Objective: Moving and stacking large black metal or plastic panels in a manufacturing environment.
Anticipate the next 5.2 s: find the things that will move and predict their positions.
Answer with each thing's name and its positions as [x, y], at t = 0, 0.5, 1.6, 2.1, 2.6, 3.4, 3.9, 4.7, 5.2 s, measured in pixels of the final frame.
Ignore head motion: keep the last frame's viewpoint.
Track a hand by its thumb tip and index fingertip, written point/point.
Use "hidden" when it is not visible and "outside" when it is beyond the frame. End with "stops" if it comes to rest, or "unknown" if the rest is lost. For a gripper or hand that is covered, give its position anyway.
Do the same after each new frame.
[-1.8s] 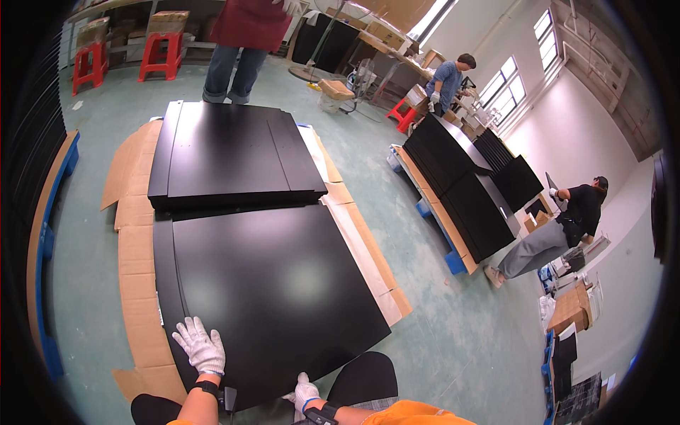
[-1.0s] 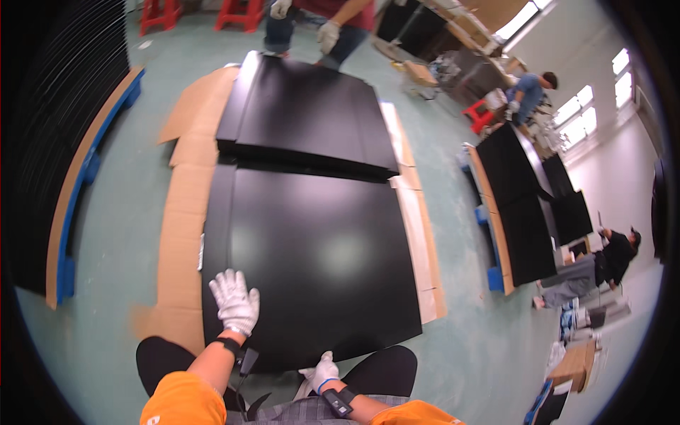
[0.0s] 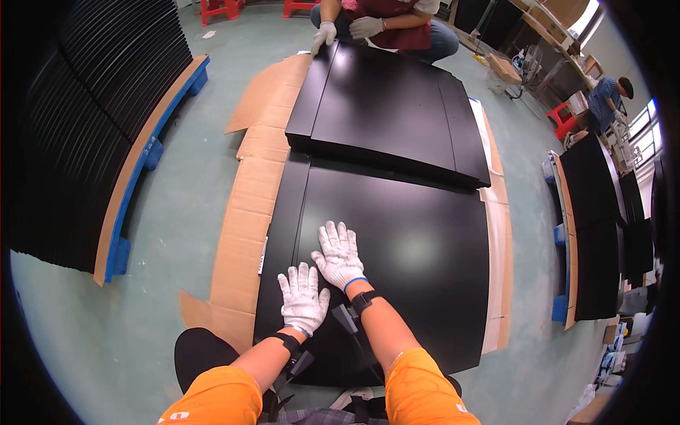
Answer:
large black panel: [388, 266] [390, 267] [393, 264] [391, 269] [399, 279] [395, 281] [399, 277] [405, 285] [401, 290]
left hand: [325, 293]/[311, 269] [322, 295]/[308, 272] [312, 296]/[298, 270] [312, 292]/[301, 267] [312, 287]/[303, 264] [309, 282]/[300, 260] [307, 283]/[299, 261] [308, 282]/[299, 261] [313, 284]/[303, 263]
right hand: [316, 254]/[324, 227] [318, 209]/[327, 187] [463, 210]/[479, 204] [473, 252]/[489, 245] [474, 306]/[492, 297] [528, 359]/[525, 372] [432, 328]/[450, 305] [459, 356]/[478, 352] [478, 350]/[495, 344]

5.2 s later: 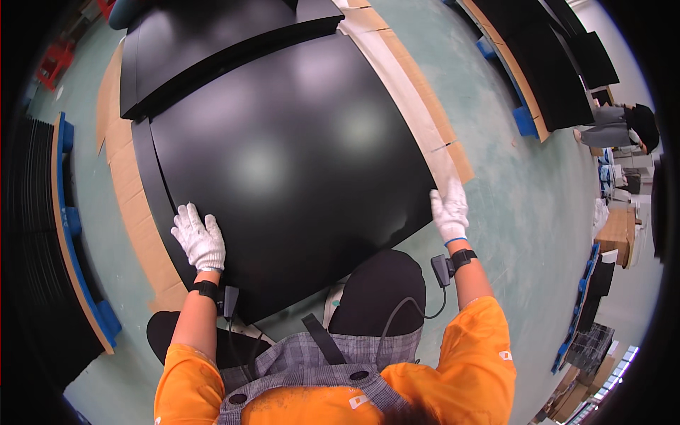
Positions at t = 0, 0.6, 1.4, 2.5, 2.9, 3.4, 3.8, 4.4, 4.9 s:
large black panel: [289, 170] [280, 163] [279, 162] [290, 169] [281, 165] [280, 160] [279, 158] [284, 156] [284, 151]
left hand: [208, 218]/[189, 206] [214, 217]/[193, 205] [264, 261]/[248, 237] [304, 297]/[312, 277] [271, 313]/[268, 285] [253, 286]/[226, 258] [260, 285]/[227, 254] [259, 287]/[226, 252] [255, 291]/[224, 254]
right hand: [435, 193]/[453, 178] [433, 190]/[445, 178] [426, 157]/[432, 160] [433, 147]/[438, 141] [427, 152]/[434, 155] [424, 153]/[431, 161] [423, 153]/[428, 159] [428, 147]/[434, 156] [459, 137]/[464, 157]

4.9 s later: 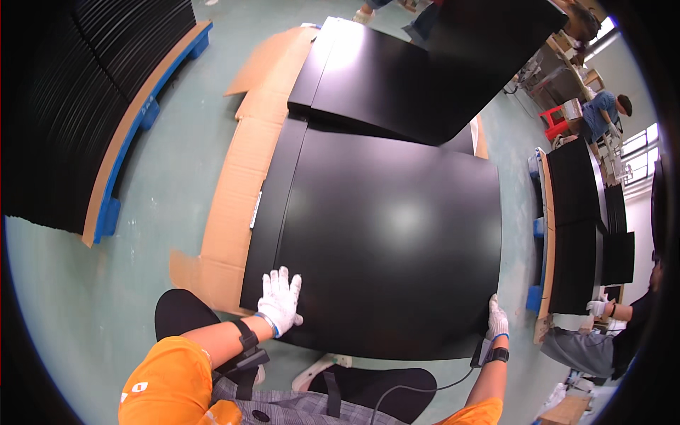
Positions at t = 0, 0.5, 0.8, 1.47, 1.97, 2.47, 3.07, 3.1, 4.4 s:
large black panel: [393, 239] [431, 250] [435, 244] [376, 135] [319, 34] [285, 43] [215, 164] [214, 163] [130, 306]
left hand: [300, 320]/[295, 276] [344, 354]/[321, 304] [436, 398]/[400, 341] outside/[380, 347] unknown
right hand: [497, 294]/[489, 307] [532, 342]/[526, 338] [536, 394]/[524, 362] outside/[429, 409] outside/[374, 418] unknown

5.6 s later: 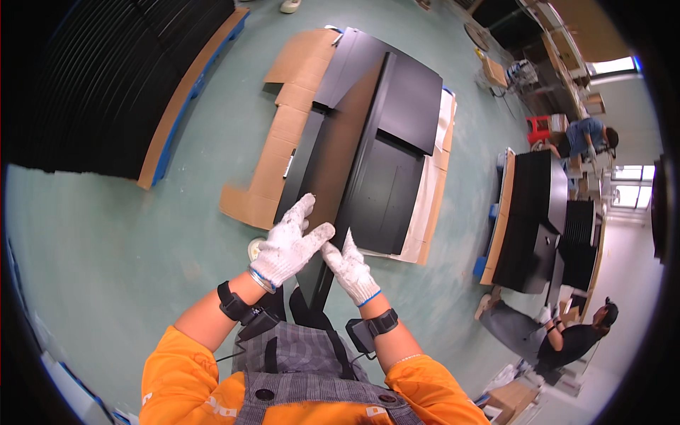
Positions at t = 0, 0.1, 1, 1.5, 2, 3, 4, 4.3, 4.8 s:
large black panel: [345, 170] [347, 166] [339, 159] [249, 145] [251, 144] [242, 153] [36, 289] hidden hidden
left hand: [331, 228]/[306, 198] [342, 214]/[315, 186] [331, 187]/[309, 160] [186, 176]/[194, 165] [153, 163]/[164, 148] [122, 275]/[110, 257] [92, 388]/[94, 379] [69, 360]/[75, 358] unknown
right hand: [321, 246]/[347, 219] [318, 247]/[345, 220] [312, 241]/[309, 247] [295, 227]/[291, 234] [302, 224]/[291, 236] [419, 188]/[404, 195] [98, 248]/[124, 234] [25, 181]/[40, 174] unknown

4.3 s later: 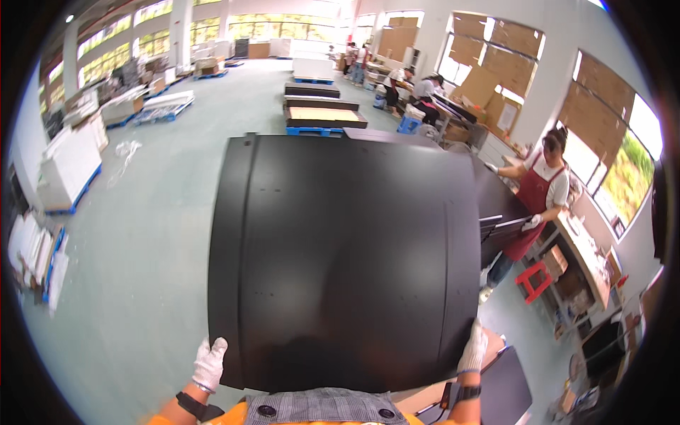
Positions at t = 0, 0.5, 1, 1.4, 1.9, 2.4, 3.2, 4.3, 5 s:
large black panel: [348, 260] [320, 179] [364, 153] [392, 148] [396, 136] [398, 137] [418, 150] [421, 165] [421, 163]
left hand: [228, 343]/[216, 337] [191, 216]/[182, 223] [279, 148]/[279, 152] [340, 132]/[332, 138] [367, 124]/[360, 131] [372, 125]/[365, 132] [375, 128]/[373, 129] stops
right hand: [478, 322]/[466, 323] [415, 225]/[412, 243] [442, 235]/[434, 244] [455, 229]/[447, 237] [432, 185]/[431, 202] [436, 170]/[439, 191] [442, 203]/[448, 214] [414, 222]/[427, 228] [414, 224]/[426, 227]

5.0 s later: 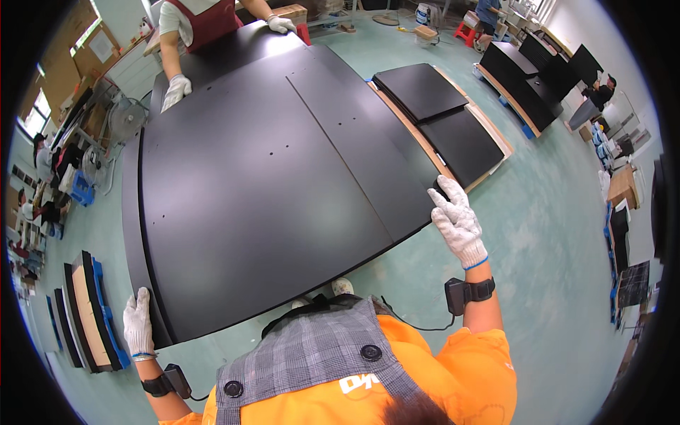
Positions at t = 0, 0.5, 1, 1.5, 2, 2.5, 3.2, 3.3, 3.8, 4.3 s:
large black panel: [266, 191] [263, 198] [248, 198] [252, 197] [250, 200] [245, 190] [247, 196] [253, 191] [242, 171] [242, 171]
left hand: [142, 289]/[131, 297] [149, 312]/[133, 303] [157, 299]/[145, 293] [159, 300]/[143, 293] [155, 301]/[143, 291] [150, 315]/[144, 298] [151, 330]/[145, 311] [154, 336]/[151, 312] [133, 366]/[128, 347] [124, 319]/[119, 290]
right hand: [430, 215]/[430, 194] [437, 200]/[433, 189] [396, 168]/[416, 160] [403, 174]/[423, 167] [408, 167]/[428, 160] [408, 167]/[423, 163] [402, 166]/[420, 161] [402, 164]/[419, 156] [165, 315]/[156, 287] [164, 327]/[158, 300]

